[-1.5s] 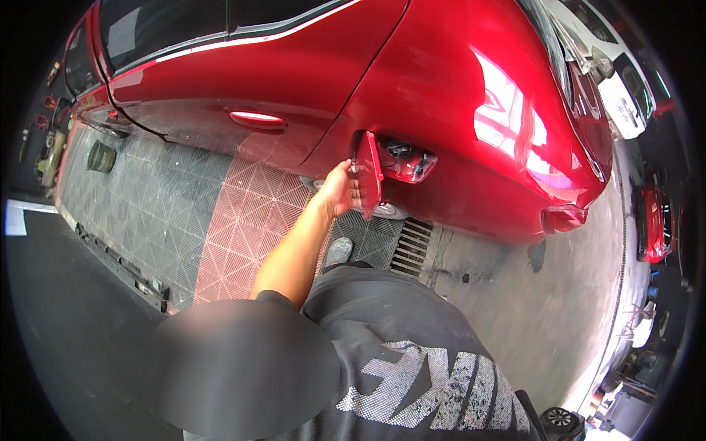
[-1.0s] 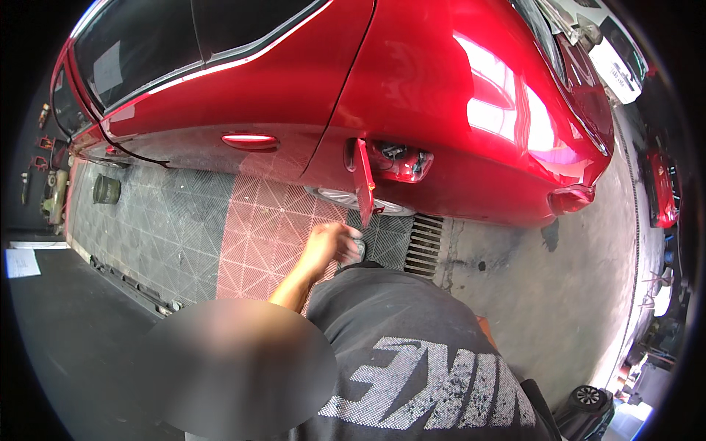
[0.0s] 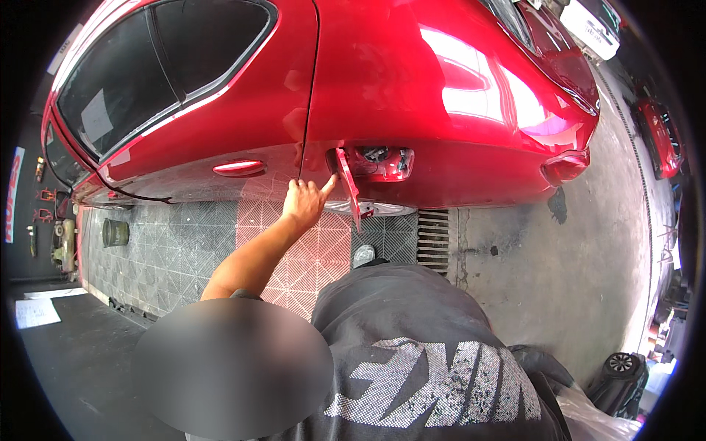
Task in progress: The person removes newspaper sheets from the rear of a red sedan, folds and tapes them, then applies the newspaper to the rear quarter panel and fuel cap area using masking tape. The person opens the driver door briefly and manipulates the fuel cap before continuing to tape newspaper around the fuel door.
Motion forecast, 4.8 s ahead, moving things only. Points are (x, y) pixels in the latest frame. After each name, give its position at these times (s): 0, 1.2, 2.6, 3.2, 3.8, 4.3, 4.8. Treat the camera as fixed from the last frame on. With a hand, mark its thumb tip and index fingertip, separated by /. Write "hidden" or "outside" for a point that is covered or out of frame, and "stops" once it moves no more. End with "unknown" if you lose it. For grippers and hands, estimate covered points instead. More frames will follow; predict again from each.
left hand: (317, 200)/(331, 176) (326, 153)/(298, 125) (334, 162)/(288, 150) (332, 163)/(288, 153) (336, 164)/(289, 161) (325, 204)/(311, 176) (322, 194)/(334, 177)
right hand: (469, 319)/(472, 324) (463, 315)/(465, 319) (462, 325)/(465, 329) (468, 323)/(470, 327) (472, 325)/(472, 328) (456, 326)/(457, 329) (465, 326)/(467, 331)

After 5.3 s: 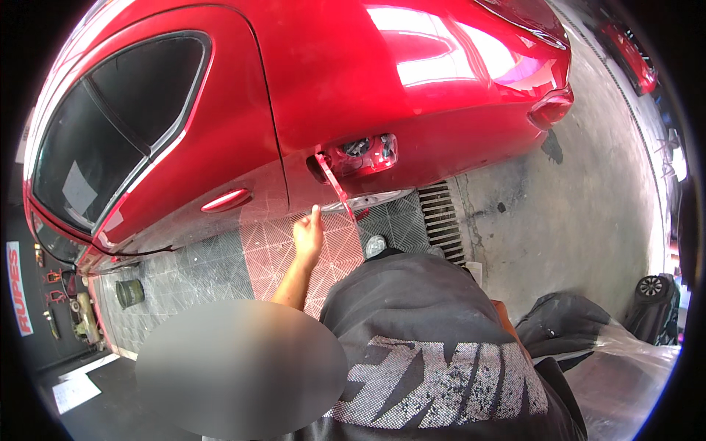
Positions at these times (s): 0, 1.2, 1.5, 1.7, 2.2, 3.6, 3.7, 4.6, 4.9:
red fuel filler door: (334, 185) (294, 194) (283, 193) (286, 191) (294, 188) (312, 194) stops
folded newspaper sheet: (473, 272) hidden hidden (494, 256) (518, 251) (405, 367) (413, 378) (402, 346) (394, 344)
masking tape roll: hidden hidden hidden hidden hidden (425, 350) (443, 366) (528, 339) (392, 375)
left hand: (321, 207)/(325, 223) (292, 237)/(299, 248) (330, 263)/(332, 263) (287, 217)/(300, 195) (285, 250)/(289, 209) (389, 365)/(400, 337) (396, 373)/(409, 354) (342, 358)/(342, 348) (338, 352)/(340, 345)
right hand: (482, 304)/(483, 306) (496, 283)/(499, 286) (502, 268)/(505, 270) (507, 268)/(510, 268) (528, 260)/(531, 262) (415, 373)/(415, 367) (427, 389)/(427, 382) (556, 329)/(539, 303) (391, 371)/(386, 351)

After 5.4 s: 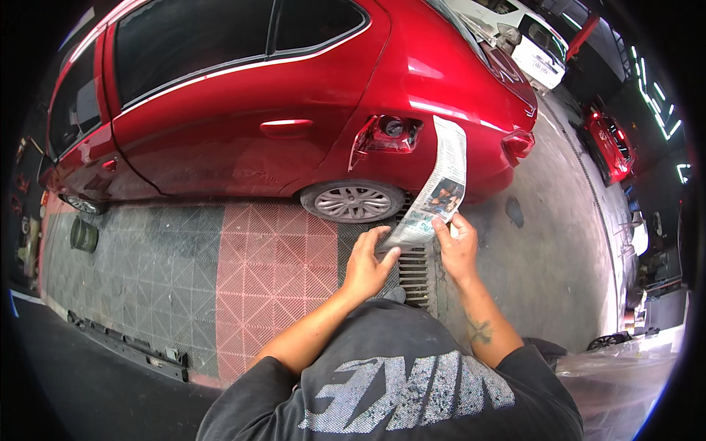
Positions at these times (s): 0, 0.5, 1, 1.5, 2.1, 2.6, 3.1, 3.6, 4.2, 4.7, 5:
folded newspaper sheet: (441, 193) (419, 279) (474, 295) (528, 291) (546, 306) (545, 343) (564, 338) (605, 354) (578, 334) (572, 318) (581, 319)
masking tape roll: (429, 255) (437, 255) (495, 281) (529, 304) (576, 324) (588, 324) (613, 325) hidden (608, 326) (599, 299) (620, 296)
left hand: (395, 247)/(391, 242) (409, 269)/(419, 238) (459, 273)/(459, 261) (535, 286)/(538, 280) (528, 326)/(532, 322) (545, 325)/(548, 322) (539, 319)/(541, 319) (526, 303)/(528, 300) (543, 297)/(549, 292) (566, 306)/(566, 303) (557, 301)/(557, 300)
right hand: (434, 219)/(431, 218) (427, 279)/(427, 268) (484, 301)/(483, 294) (519, 310)/(518, 306) (551, 335)/(556, 328) (565, 334)/(568, 332) (598, 334)/(599, 333) (658, 360)/(655, 365) (592, 337)/(594, 335) (586, 310)/(584, 309) (608, 308)/(607, 307)

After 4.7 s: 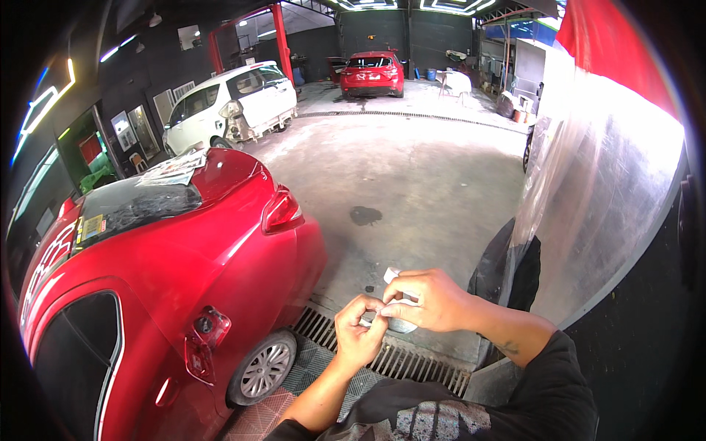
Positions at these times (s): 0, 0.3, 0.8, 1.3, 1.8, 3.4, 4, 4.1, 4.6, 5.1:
folded newspaper sheet: (397, 318) (404, 308) (452, 253) (468, 251) (421, 312) (362, 311) (352, 300) (351, 301) (362, 318) (372, 328)
masking tape roll: (393, 277) (402, 248) (508, 139) (552, 140) (430, 253) (451, 250) (378, 272) (375, 273) (387, 275) (396, 275)
left hand: (385, 312)/(383, 310) (377, 316)/(377, 316) (356, 332)/(355, 332) (333, 345)/(331, 343) (410, 296)/(411, 289) (302, 305)/(283, 291) (349, 305)/(326, 279) (347, 306)/(334, 286) (346, 308)/(334, 290) (362, 307)/(356, 307)
right hand: (387, 310)/(391, 304) (399, 282)/(402, 277) (511, 147)/(519, 154) (554, 144)/(556, 152) (420, 288)/(421, 282) (439, 257)/(440, 245) (341, 319)/(356, 290) (340, 322)/(354, 290) (368, 297)/(366, 292) (371, 303)/(372, 293)

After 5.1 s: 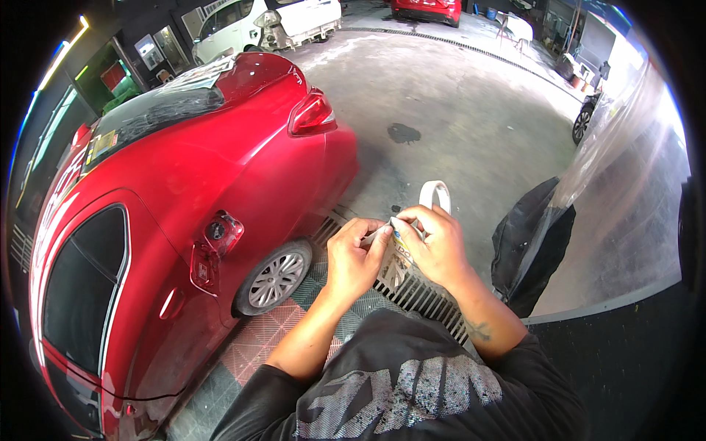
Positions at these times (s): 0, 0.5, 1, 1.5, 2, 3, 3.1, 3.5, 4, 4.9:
folded newspaper sheet: (395, 256) (391, 264) (396, 257) (392, 249) (385, 232) (381, 234) (381, 232) (382, 234) (378, 239) (379, 233)
masking tape roll: (435, 198) (427, 203) (415, 206) (420, 195) hidden hidden hidden hidden hidden hidden
left hand: (388, 229)/(381, 227) (389, 232)/(383, 229) (389, 236)/(386, 234) (354, 216)/(360, 223) (362, 233)/(344, 214) (341, 233)/(343, 221) (365, 248)/(360, 231) (352, 232)/(359, 224) (348, 229)/(351, 221) (340, 233)/(338, 224)
right hand: (399, 226)/(403, 214) (396, 231)/(401, 226) (398, 229)/(396, 230) (421, 211)/(406, 212) (431, 186)/(409, 183) (415, 196)/(399, 193) (416, 192)/(399, 190) (402, 223)/(393, 221) (405, 218)/(392, 214) (415, 193)/(397, 193)

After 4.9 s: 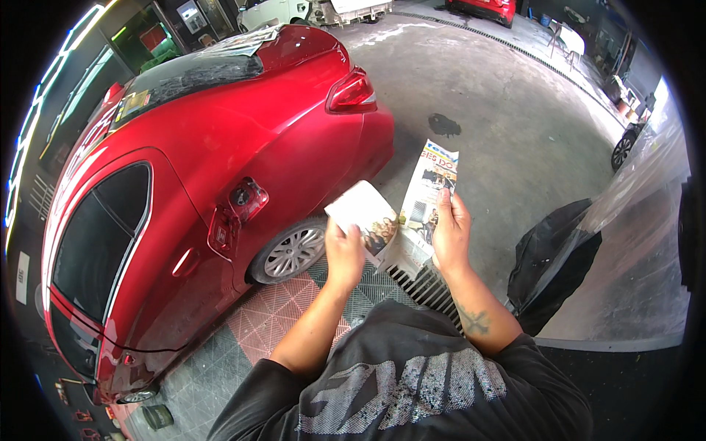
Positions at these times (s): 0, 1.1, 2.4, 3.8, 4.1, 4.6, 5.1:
folded newspaper sheet: (402, 226) (413, 204) (345, 271) (348, 230) (315, 198) (264, 120) (260, 69)
masking tape roll: hidden hidden hidden hidden hidden (438, 89) (270, 34)
torn newspaper strip: hidden hidden hidden (411, 171) (400, 147) (419, 102) (274, 26)
left hand: (362, 220)/(361, 209) (388, 241)/(384, 224) (308, 272)/(314, 267) (286, 213)/(292, 211) (297, 179)/(298, 188) (258, 114)/(251, 125) (253, 57)/(248, 53)
right hand: (445, 190)/(427, 188) (436, 195)/(422, 193) (350, 230)/(340, 232) (417, 158)/(410, 163) (407, 139)/(406, 137) (425, 85)/(431, 79) (269, 49)/(259, 48)

